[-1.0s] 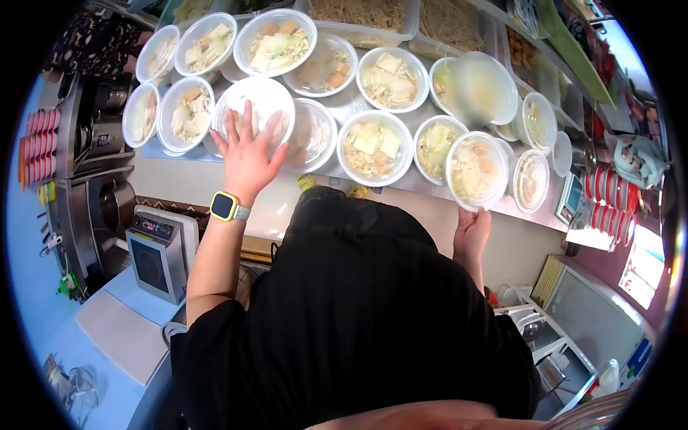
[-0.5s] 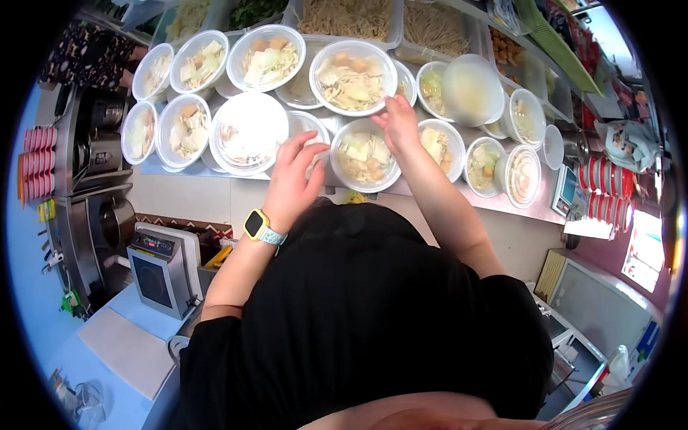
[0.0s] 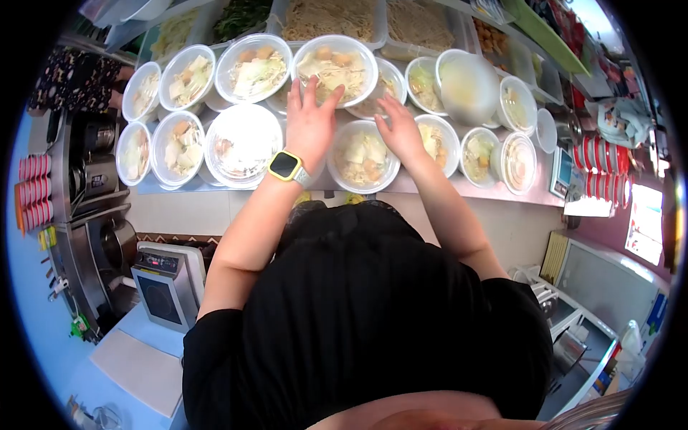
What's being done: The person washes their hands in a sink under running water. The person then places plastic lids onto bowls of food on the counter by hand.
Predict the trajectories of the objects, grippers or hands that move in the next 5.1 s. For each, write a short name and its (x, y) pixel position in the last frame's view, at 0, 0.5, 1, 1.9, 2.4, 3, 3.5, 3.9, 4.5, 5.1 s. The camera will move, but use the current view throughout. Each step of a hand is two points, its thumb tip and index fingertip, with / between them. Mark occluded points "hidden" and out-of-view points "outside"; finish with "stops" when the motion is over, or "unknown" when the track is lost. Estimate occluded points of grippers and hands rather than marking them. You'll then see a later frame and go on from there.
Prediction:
clear plastic bowl of vegetables: (468, 86) (468, 86) (468, 88) (327, 152) stops
clear plastic bowl of vegetables: (518, 163) (518, 163) (518, 163) (518, 163) (519, 163) (424, 80) (420, 74) stops
clear plastic bowl of vegetables: (518, 104) (518, 104) (518, 104) (518, 104) (518, 104) (518, 104) (518, 104) (518, 105) (436, 160) (420, 149)
left hand: (330, 112)/(341, 86) (333, 112)/(349, 85) (313, 187)/(327, 180) (325, 195)/(332, 172) (329, 184)/(340, 171) (395, 188)/(413, 177) (394, 186)/(408, 173) (408, 193)/(420, 181) (416, 178)/(423, 152) (415, 191)/(431, 163)
right hand: (381, 114)/(384, 100) (406, 112)/(407, 96) (473, 115)/(467, 109) (442, 150)/(431, 147) (512, 187)/(510, 181) (447, 107)/(442, 101) (509, 128)/(494, 122) (521, 128)/(517, 119) (464, 172)/(455, 169) (520, 186)/(516, 180)

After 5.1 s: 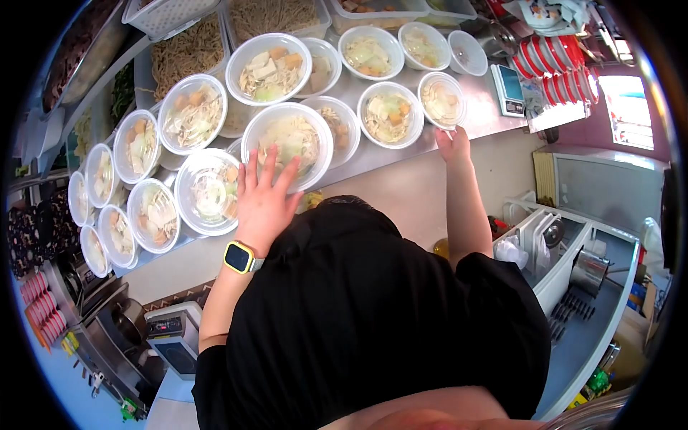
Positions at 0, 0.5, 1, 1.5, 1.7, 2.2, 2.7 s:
clear plastic bowl of vegetables: (442, 100) (454, 97) (351, 49) stops
clear plastic bowl of vegetables: (424, 46) (424, 46) (424, 46) (425, 47) (429, 50) (403, 117) (388, 122)
left hand: (297, 193)/(297, 159) (278, 199)/(281, 171) (263, 216)/(268, 201) (344, 211)/(357, 201) (379, 187)/(387, 179) (387, 172)/(369, 156) (381, 178)/(380, 162)
right hand: (455, 125)/(450, 121) (470, 128)/(465, 119) (386, 73)/(380, 71) (439, 67)/(432, 67) (447, 68)/(438, 63) (438, 115)/(427, 114) (431, 142)/(420, 125)

